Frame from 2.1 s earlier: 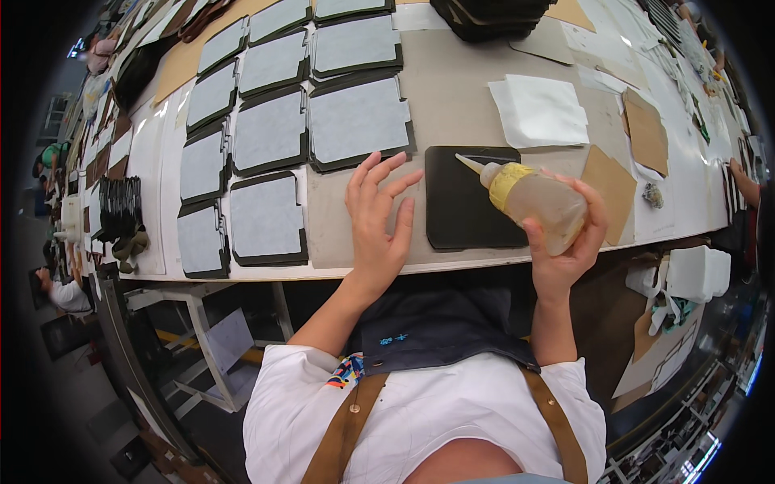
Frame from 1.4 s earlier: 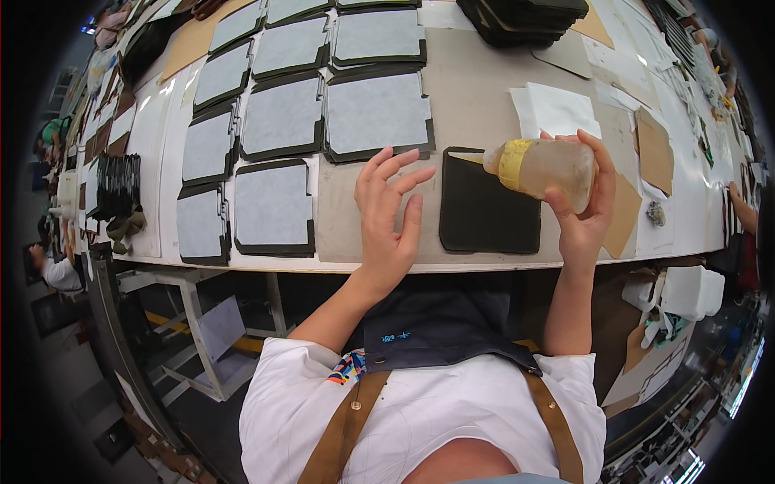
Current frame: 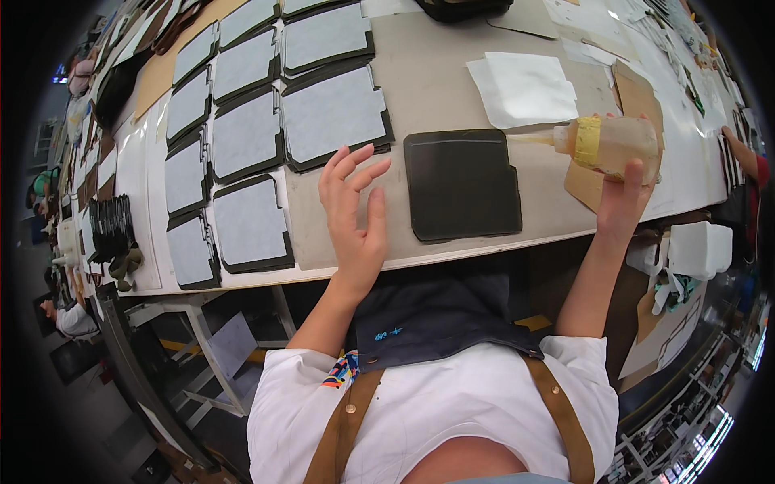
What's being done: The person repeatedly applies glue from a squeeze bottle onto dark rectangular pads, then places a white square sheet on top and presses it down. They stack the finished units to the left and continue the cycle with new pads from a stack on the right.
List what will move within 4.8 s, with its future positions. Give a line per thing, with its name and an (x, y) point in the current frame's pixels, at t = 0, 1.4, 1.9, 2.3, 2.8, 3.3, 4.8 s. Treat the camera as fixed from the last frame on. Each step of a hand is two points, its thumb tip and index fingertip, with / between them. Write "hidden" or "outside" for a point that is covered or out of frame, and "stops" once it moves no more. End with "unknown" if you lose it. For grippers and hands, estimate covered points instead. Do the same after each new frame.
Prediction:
glue squeeze bottle with yellow tape: (604, 144) (600, 180) (599, 194) (594, 200) (608, 257) (568, 289) (620, 205)
right hand: (636, 160)/(637, 118) (623, 205)/(639, 135) (628, 224)/(638, 147) (624, 227)/(630, 149) (631, 291)/(646, 227) (562, 335)/(623, 287) (636, 205)/(659, 193)

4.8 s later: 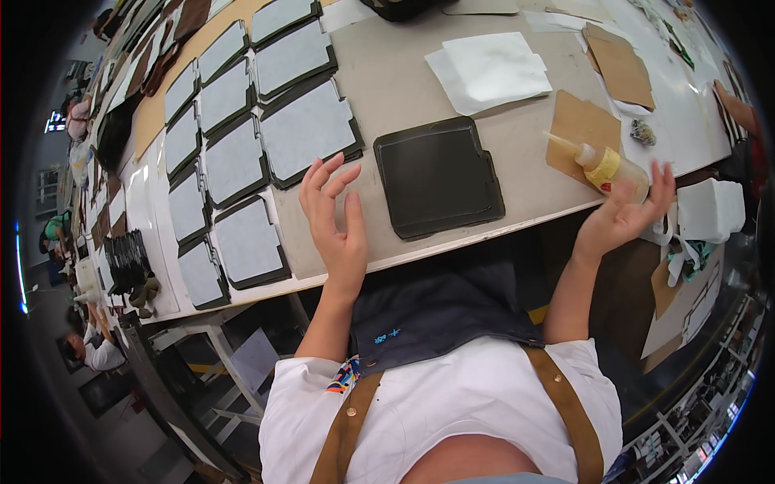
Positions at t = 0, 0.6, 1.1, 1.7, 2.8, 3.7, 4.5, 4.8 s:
white square sheet: (495, 68) (488, 65) (420, 189) (445, 183) (436, 176) stops
left hand: (352, 196)/(356, 170) (379, 196)/(377, 160) (388, 190)/(412, 164) (403, 199)/(385, 155) (403, 194)/(398, 170) (389, 202)/(388, 173) (409, 226)/(408, 172) (409, 262)/(415, 213)
right hand: (627, 171)/(650, 154) (516, 102)/(516, 87) (495, 196)/(506, 173) (482, 172)/(491, 170) (476, 165)/(475, 144) (481, 174)/(482, 145) (454, 237)/(472, 157) (470, 259)/(473, 205)

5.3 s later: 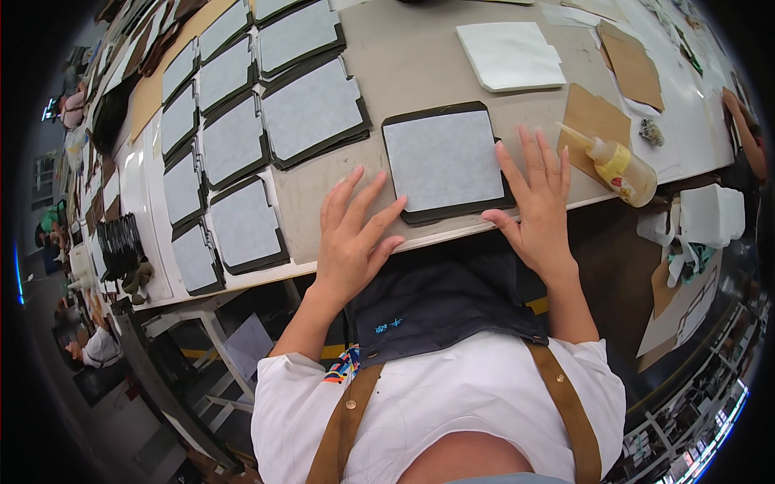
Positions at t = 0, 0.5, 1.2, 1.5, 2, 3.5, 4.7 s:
glue squeeze bottle with yellow tape: (622, 171) (622, 171) (622, 171) (622, 171) (622, 171) (633, 173) (658, 182)
dark rectangular pad: (446, 162) (446, 162) (446, 161) (445, 155) (386, 151) (315, 111) (315, 111)
white square sheet: (444, 161) (444, 161) (444, 161) (445, 155) (386, 150) (313, 109) (313, 109)
brown cardboard piece: (593, 129) (593, 129) (593, 129) (593, 129) (593, 129) (593, 129) (575, 151)
left hand: (404, 237)/(401, 200) (379, 220)/(384, 209) (376, 217)/(383, 212) (372, 207)/(390, 199) (340, 148)/(336, 143) (381, 187)/(389, 167) (550, 238)/(556, 193)
right hand: (480, 207)/(504, 145) (478, 213)/(486, 211) (480, 214)/(485, 219) (488, 207)/(491, 209) (517, 190)/(517, 180) (652, 192)/(656, 178) (683, 223)/(672, 189)

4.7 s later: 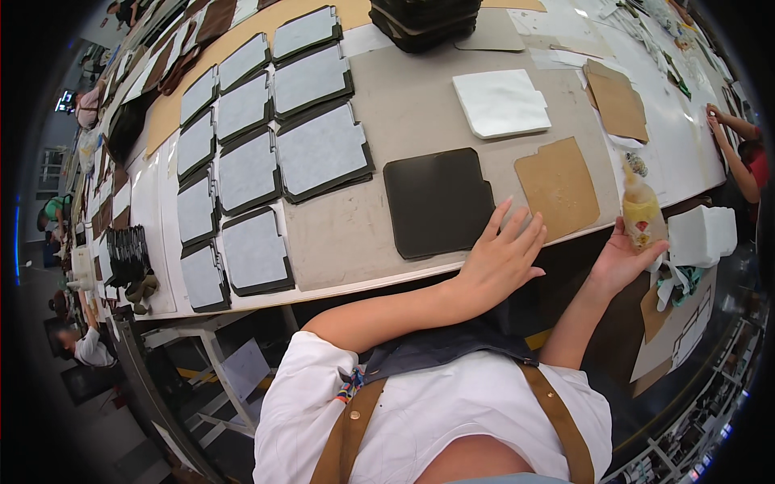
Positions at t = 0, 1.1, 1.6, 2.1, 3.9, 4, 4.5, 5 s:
glue squeeze bottle with yellow tape: (641, 211) (552, 193) (549, 192) (528, 201) (445, 171) (445, 183) (552, 147) (555, 144)
brown cardboard piece: (557, 189) (531, 170) stops
left hand: (537, 272)/(542, 229) (394, 232)/(383, 233) (394, 231)/(384, 232) unknown
right hand: (668, 246)/(657, 215) (564, 203)/(601, 182) (561, 205)/(599, 181) (535, 215)/(584, 184) (484, 181)/(490, 109) (487, 193)/(487, 120) (610, 154)/(563, 111) (589, 155)/(589, 105)

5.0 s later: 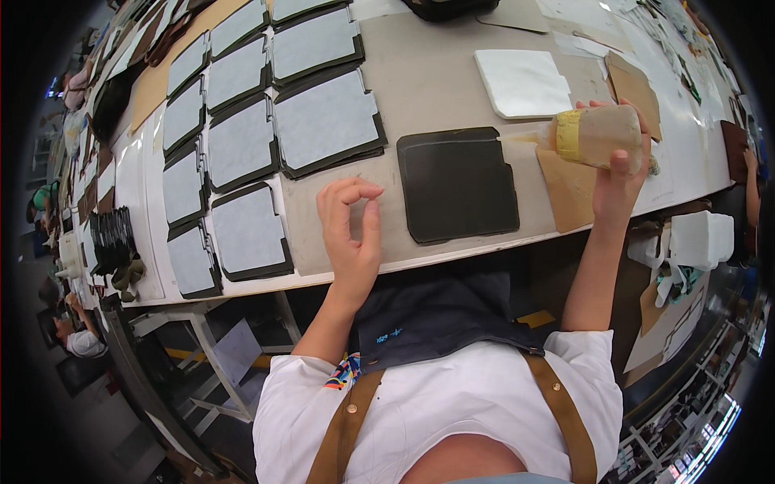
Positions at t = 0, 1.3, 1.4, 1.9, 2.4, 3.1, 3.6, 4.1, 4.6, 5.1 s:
glue squeeze bottle with yellow tape: (592, 137) (601, 180) (602, 185) (594, 189) (607, 223) (568, 283) (523, 290) (598, 238) (595, 231) (623, 189)
right hand: (623, 153)/(617, 98) (622, 212)/(629, 132) (623, 219)/(629, 137) (619, 227)/(622, 138) (637, 257)/(634, 178) (559, 332)/(618, 274) (495, 345)/(576, 285) (641, 284)/(620, 212) (632, 264)/(627, 212) (652, 214)/(652, 204)

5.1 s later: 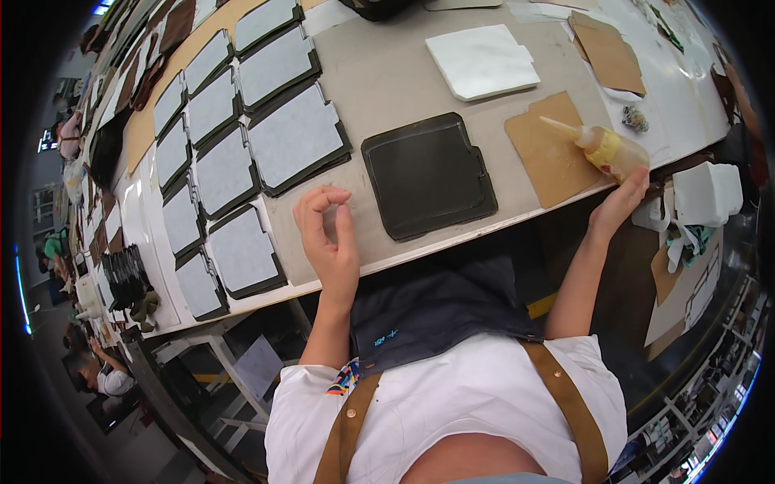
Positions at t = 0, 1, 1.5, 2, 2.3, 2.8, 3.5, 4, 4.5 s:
white square sheet: (482, 62) (478, 60) (476, 63) (476, 54) (531, 40) (625, 73) (435, 202) (439, 186) (430, 173)
left hand: (342, 207)/(343, 198) (462, 127)/(468, 90) (455, 113)/(459, 84) (469, 82)/(448, 68) (456, 73)/(433, 69) (448, 68)/(424, 41) (400, 172)/(432, 159) (395, 198)/(386, 157) (397, 203)/(387, 170)
right hand: (647, 173)/(647, 162) (486, 80)/(493, 84) (492, 73)/(496, 73) (486, 77)/(502, 79) (567, 53)/(562, 60) (651, 108)/(642, 97) (480, 177)/(478, 165) (476, 180)/(481, 176) (466, 161)/(474, 154)

